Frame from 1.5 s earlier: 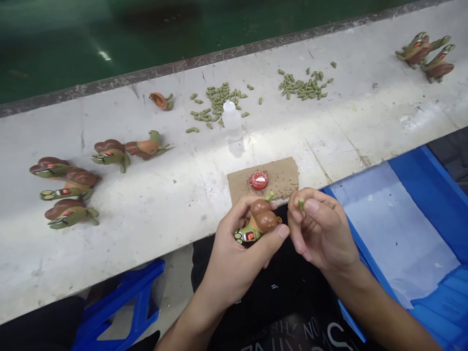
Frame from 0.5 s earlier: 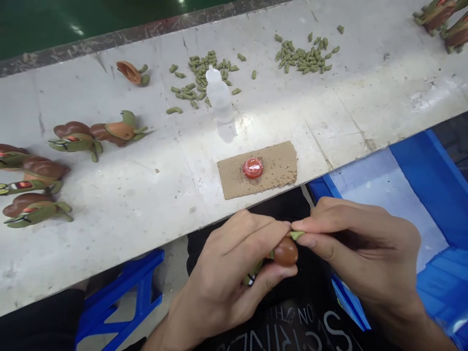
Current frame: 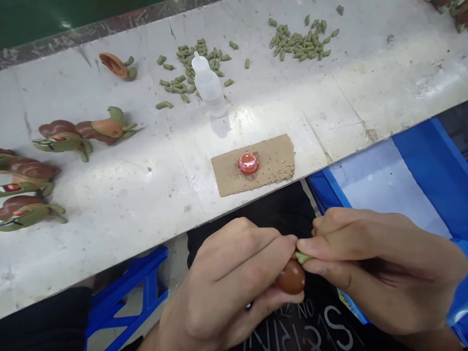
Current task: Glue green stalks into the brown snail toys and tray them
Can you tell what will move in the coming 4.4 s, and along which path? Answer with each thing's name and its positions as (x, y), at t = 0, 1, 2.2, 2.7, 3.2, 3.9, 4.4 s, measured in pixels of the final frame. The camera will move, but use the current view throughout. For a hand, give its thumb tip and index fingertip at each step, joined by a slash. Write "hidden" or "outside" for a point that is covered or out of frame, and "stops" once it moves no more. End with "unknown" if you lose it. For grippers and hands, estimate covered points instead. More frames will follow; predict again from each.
brown and green snail toy: (287, 279) (225, 219) (227, 221) (219, 211) (222, 208) stops
small green stalk: (302, 257) (296, 197) (261, 212) (257, 166) (254, 167) (256, 167) (257, 162)
left hand: (298, 287)/(304, 248) (269, 220)/(246, 208) (261, 214)/(240, 208) (240, 203)/(227, 200) (240, 203)/(228, 197) stops
right hand: (299, 250)/(295, 268) (288, 199)/(264, 181) (253, 212)/(254, 211) (267, 167)/(247, 170) (273, 164)/(243, 171) (262, 165)/(253, 165) (260, 162)/(255, 163)

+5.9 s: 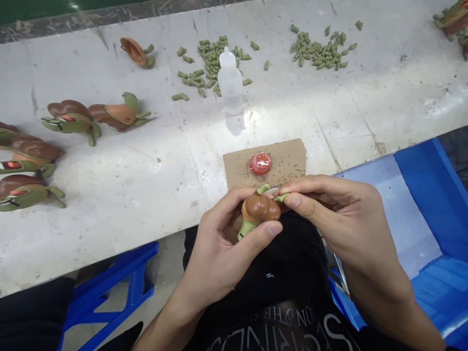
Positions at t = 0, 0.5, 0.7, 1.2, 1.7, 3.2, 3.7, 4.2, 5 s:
brown and green snail toy: (257, 214) (261, 224) (267, 239) (297, 276) (296, 236) hidden hidden hidden hidden
brown and green snail toy: (25, 192) (25, 192) (25, 192) (25, 192) (25, 192) (25, 192) (35, 211) (128, 206) (241, 207)
small green stalk: (282, 198) (284, 209) (290, 220) (316, 245) hidden hidden hidden hidden hidden
left hand: (283, 217)/(276, 209) (289, 232)/(279, 215) (294, 242)/(295, 221) (294, 252)/(315, 241) (316, 240)/(309, 243) (153, 214)/(158, 212) (57, 205)/(33, 213) (139, 202)/(126, 191) (259, 203)/(256, 184)
right hand: (276, 197)/(280, 196) (284, 210)/(279, 216) (291, 221)/(282, 226) (325, 237)/(312, 256) (321, 245)/(307, 227) unknown

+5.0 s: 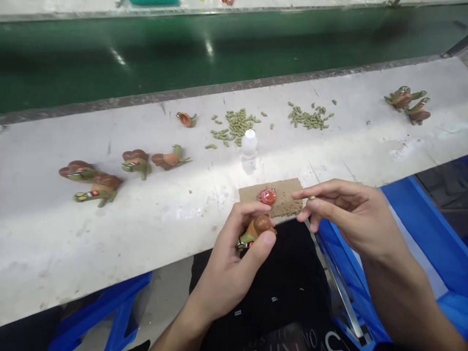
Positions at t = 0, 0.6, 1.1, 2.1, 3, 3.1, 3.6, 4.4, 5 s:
brown and green snail toy: (257, 231) (269, 237) (258, 231) (257, 230) (257, 229) (258, 230) (272, 232) (276, 234) (266, 231)
small green stalk: (311, 200) (294, 225) (281, 197) (277, 197) (296, 190) (299, 189) (291, 214) (290, 219) (279, 215)
left hand: (271, 228)/(269, 214) (291, 227)/(299, 236) (266, 220)/(270, 224) (266, 217)/(270, 224) (265, 216)/(270, 223) (267, 218)/(270, 223) (284, 229)/(282, 219) (290, 236)/(291, 224) (271, 223)/(270, 212)
right hand: (301, 201)/(303, 198) (289, 226)/(291, 222) (286, 197)/(278, 200) (275, 197)/(278, 198) (296, 188)/(298, 194) (299, 187)/(302, 192) (287, 213)/(291, 213) (285, 221)/(287, 221) (293, 192)/(289, 187)

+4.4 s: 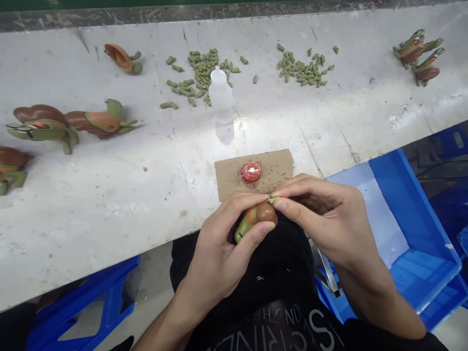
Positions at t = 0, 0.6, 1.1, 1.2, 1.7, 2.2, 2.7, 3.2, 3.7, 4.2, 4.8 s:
brown and green snail toy: (257, 218) (245, 217) (215, 213) (207, 216) (221, 213) (234, 207) (229, 216) (230, 213) stops
small green stalk: (274, 201) (260, 196) (233, 181) (225, 186) (235, 180) (245, 177) (237, 193) stops
small green stalk: hidden hidden hidden hidden (313, 139) (270, 199) (261, 176) (260, 175) (260, 173) (262, 175) (265, 175)
left hand: (274, 220)/(276, 206) (249, 207)/(249, 192) (215, 192)/(237, 210) (214, 195)/(230, 211) (253, 215)/(251, 200) (265, 198)/(248, 191) (232, 213)/(233, 199) (233, 211)/(235, 199) stops
right hand: (268, 203)/(271, 204) (279, 163)/(275, 158) (321, 90)/(316, 93) (321, 94)/(320, 95) (307, 143)/(308, 133) (265, 201)/(265, 196) (270, 178)/(252, 181) (272, 180)/(252, 182) (273, 178)/(256, 180) (262, 175)/(261, 175) (266, 176)/(266, 174)

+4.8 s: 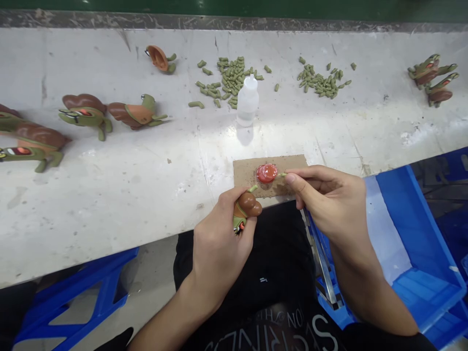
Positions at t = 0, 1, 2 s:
brown and green snail toy: (246, 209) (263, 214) (279, 233)
small green stalk: (253, 188) (268, 193) (293, 229)
small green stalk: (282, 175) (289, 202) (299, 216)
left hand: (245, 206)/(251, 193) (281, 222)/(281, 209) (286, 232)/(304, 220)
right hand: (283, 177)/(284, 175) (284, 200)/(289, 201) (299, 215)/(287, 223)

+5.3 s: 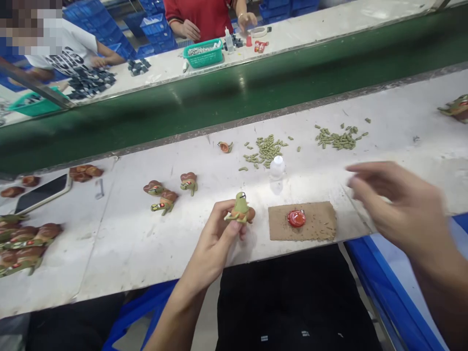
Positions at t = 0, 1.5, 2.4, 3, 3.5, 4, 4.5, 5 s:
brown and green snail toy: (241, 212) (278, 250) (292, 248) (286, 250) (285, 249) (286, 248) (297, 248) (300, 248)
small green stalk: hidden (331, 198) (314, 228) (307, 221) (307, 222) (312, 218) (317, 231) (316, 234)
left hand: (241, 216)/(244, 210) (293, 249)/(288, 231) (300, 241)/(303, 235) (295, 248)/(292, 239) (295, 246)/(293, 239) (295, 246)/(292, 239) (305, 243)/(308, 240) (307, 245)/(312, 241)
right hand: (358, 183)/(347, 168) (322, 196)/(326, 192) (309, 230)/(313, 226) (307, 221)/(304, 219) (309, 223)/(303, 222) (310, 217)/(313, 218) (315, 227)/(319, 229) (315, 232)/(317, 234)

